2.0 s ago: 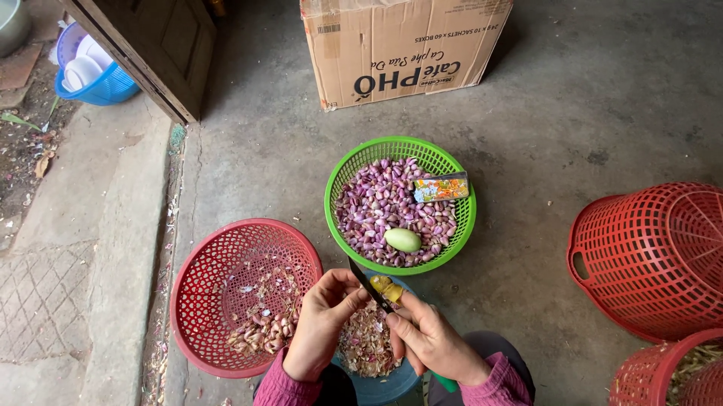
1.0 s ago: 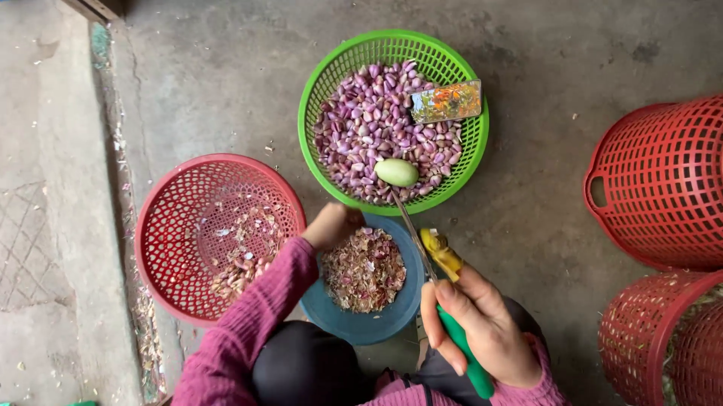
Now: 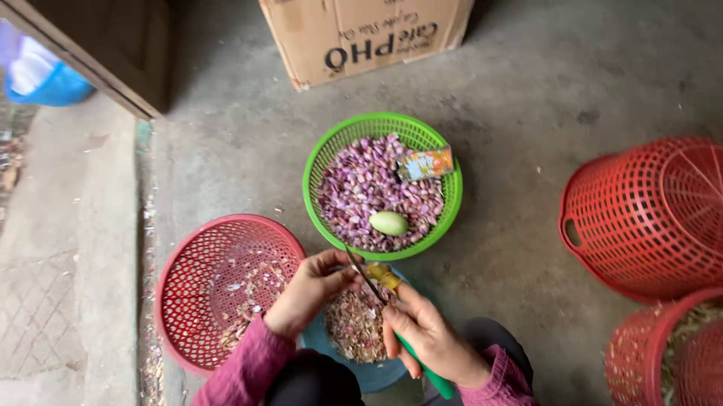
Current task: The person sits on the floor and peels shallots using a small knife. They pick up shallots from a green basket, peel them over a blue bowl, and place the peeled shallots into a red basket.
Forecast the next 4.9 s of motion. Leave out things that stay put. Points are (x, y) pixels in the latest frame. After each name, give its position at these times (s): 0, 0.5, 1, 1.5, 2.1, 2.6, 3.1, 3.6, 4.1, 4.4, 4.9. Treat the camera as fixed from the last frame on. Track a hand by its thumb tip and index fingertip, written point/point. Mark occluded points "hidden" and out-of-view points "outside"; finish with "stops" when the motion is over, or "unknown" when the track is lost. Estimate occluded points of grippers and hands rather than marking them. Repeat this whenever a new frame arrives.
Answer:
green-handled knife: (395, 321) (384, 333) (385, 324) (385, 317) (394, 317) (367, 313) (347, 341) (351, 339) (364, 325) (353, 332) (357, 328)
small purple shallot: (356, 268) (344, 291) (334, 276) (340, 282) hidden hidden hidden hidden hidden hidden hidden
small purple shallot: hidden hidden hidden hidden hidden hidden (273, 291) (300, 317) (316, 296) (318, 298) (327, 305)
left hand: (353, 273)/(354, 265) (347, 299)/(341, 287) (323, 281)/(327, 266) (335, 290)/(343, 269) (235, 285)/(238, 293) (248, 329)/(246, 312) (273, 294)/(271, 291) (313, 322)/(305, 319) (316, 307)/(314, 287) (320, 308)/(313, 291) (331, 317)/(321, 301)
right hand: (384, 310)/(365, 286) (373, 326)/(349, 291) (374, 313)/(355, 279) (375, 305)/(355, 271) (392, 311)/(389, 328) (362, 310)/(350, 299) (335, 335)/(322, 302) (341, 343)/(326, 313) (358, 319)/(347, 276) (346, 329)/(329, 296) (353, 327)/(340, 293)

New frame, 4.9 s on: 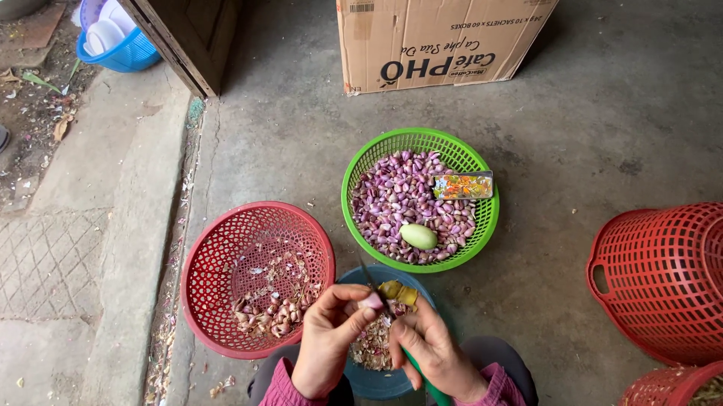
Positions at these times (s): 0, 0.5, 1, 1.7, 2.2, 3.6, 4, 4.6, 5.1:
green-handled knife: (398, 329) (403, 337) (394, 334) (441, 320) (422, 314) (391, 336) (405, 321) (392, 335) (388, 335)
small purple shallot: (372, 301) (368, 292) (373, 292) (386, 248) hidden hidden hidden hidden hidden
plump purple shallot: hidden hidden hidden hidden hidden (346, 310) (378, 322) (359, 296) (354, 296)
left hand: (374, 313)/(366, 296) (360, 297)/(373, 292) (368, 302)/(367, 277) (390, 251)/(390, 251) (287, 309)/(291, 308) (359, 309)/(351, 296) (379, 331)/(379, 317) (357, 308)/(353, 287) (358, 305)/(350, 284)
right hand: (396, 327)/(383, 292) (398, 326)/(380, 282) (390, 333)/(376, 289) (442, 300)/(435, 325) (424, 308)/(419, 325) (382, 337)/(368, 316) (395, 304)/(391, 280) (390, 328)/(365, 293) (383, 334)/(364, 309)

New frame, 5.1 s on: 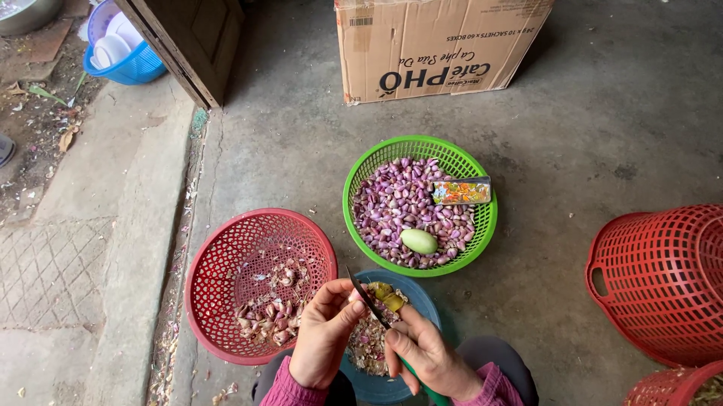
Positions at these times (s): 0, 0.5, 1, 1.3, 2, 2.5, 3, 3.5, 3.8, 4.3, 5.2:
green-handled knife: (392, 334) (407, 330) (400, 342) (396, 339) (404, 339) (406, 326) (403, 335) (401, 337) (404, 338) (397, 333) (415, 326)
left hand: (362, 306)/(354, 286) (370, 309)/(368, 288) (362, 307)/(365, 282) (367, 312)/(371, 291) (373, 310)/(367, 290) (369, 309)/(367, 284) (371, 311)/(369, 293) (371, 309)/(365, 286) (370, 309)/(372, 283) (373, 314)/(363, 294) (364, 297)/(370, 276)
right hand: (387, 332)/(368, 309) (401, 315)/(389, 276) (396, 335)/(372, 304) (393, 332)/(372, 301) (399, 329)/(380, 292) (403, 312)/(382, 294) (401, 325)/(375, 296) (394, 324)/(374, 304) (399, 329)/(381, 291) (392, 333)/(373, 313) (411, 314)/(397, 278)

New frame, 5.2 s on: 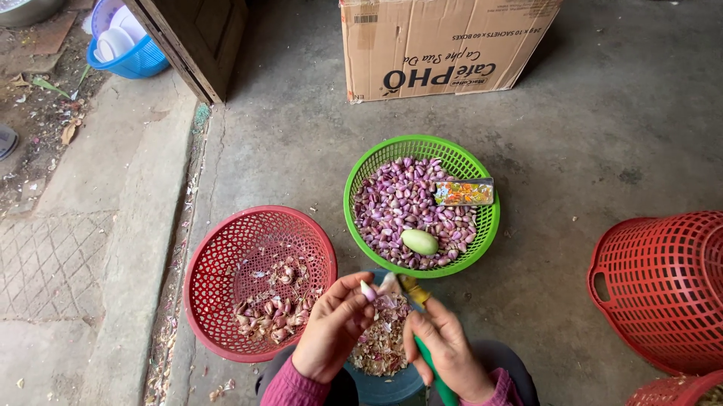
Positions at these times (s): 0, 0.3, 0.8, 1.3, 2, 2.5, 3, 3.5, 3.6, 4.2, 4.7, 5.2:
green-handled knife: (415, 329) (427, 325) (402, 340) (394, 312) (403, 334) (391, 332) (405, 333) (400, 342) (395, 338) (395, 333) (393, 335) (408, 330)
shallot clove cluster: hidden hidden hidden (343, 272) (341, 306) (353, 308) (357, 301) (362, 301) (359, 300) (362, 310) (362, 305) (367, 303)
left hand: (363, 299)/(370, 278) (367, 220)/(362, 198) (282, 283)/(281, 284) (344, 290)/(344, 279) (347, 311)/(353, 291) (365, 310)/(358, 300) (352, 306)/(357, 283) (363, 310)/(362, 289) (361, 309)/(356, 287) (372, 320)/(365, 298) (374, 317)/(369, 281) (365, 313)/(370, 285)
right hand: (411, 317)/(397, 280) (426, 316)/(412, 320) (399, 337)/(391, 345) (394, 305)/(369, 282) (399, 329)/(374, 301) (384, 334)/(369, 321) (400, 320)/(390, 284) (397, 331)/(382, 329) (390, 337)/(376, 329) (391, 334)/(379, 304) (391, 337)/(378, 298) (403, 319)/(389, 285)

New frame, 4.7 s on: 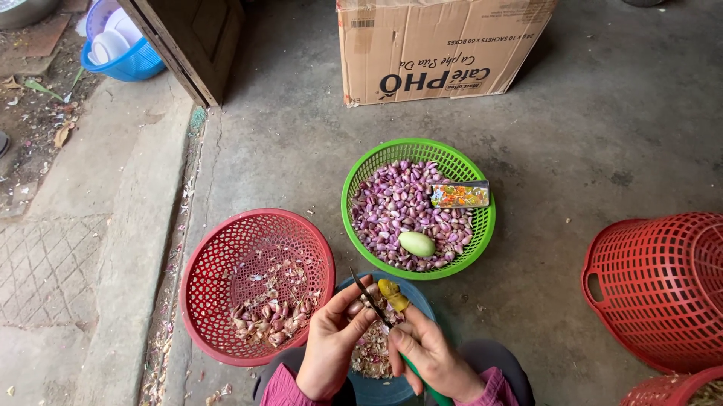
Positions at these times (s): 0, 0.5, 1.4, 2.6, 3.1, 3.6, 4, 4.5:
green-handled knife: (393, 332) (408, 326) (401, 336) (396, 337) (399, 344) (399, 342) (401, 346) (402, 336)
left hand: (374, 314)/(369, 279) (366, 310)/(370, 283) (373, 315)/(368, 301) (373, 314)/(364, 293) (371, 317)/(360, 299) (369, 314)/(363, 288) (374, 316)/(367, 299) (370, 311)/(372, 292)
right hand: (392, 333)/(379, 295) (403, 316)/(389, 283) (401, 328)/(377, 301) (396, 333)/(374, 307) (399, 338)/(373, 302) (400, 334)/(375, 309) (397, 339)/(376, 303) (403, 329)/(382, 330)

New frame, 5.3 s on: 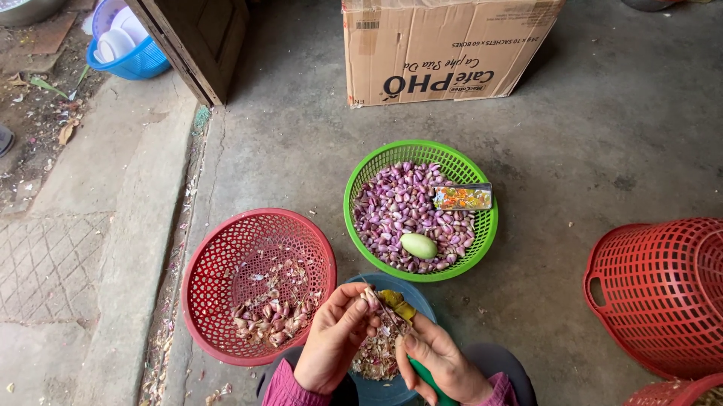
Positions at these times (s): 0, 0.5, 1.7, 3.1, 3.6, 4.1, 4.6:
green-handled knife: (403, 343) (400, 343) (401, 343) (419, 331) (414, 338) (411, 343) (408, 339)
shallot clove cluster: (369, 300) (370, 305) (374, 302) (377, 306) (381, 310) (375, 307) (375, 308)
left hand: (364, 305)/(368, 290) (369, 311)/(371, 301) (374, 309)/(378, 299) (381, 312)/(387, 306) (388, 318)/(393, 310) (383, 314)/(384, 304) (379, 315)/(383, 307)
right hand: (404, 335)/(379, 304) (401, 337)/(379, 301) (401, 344)/(383, 302) (418, 320)/(402, 282) (413, 328)/(387, 307) (408, 336)/(390, 295) (409, 334)/(381, 306)

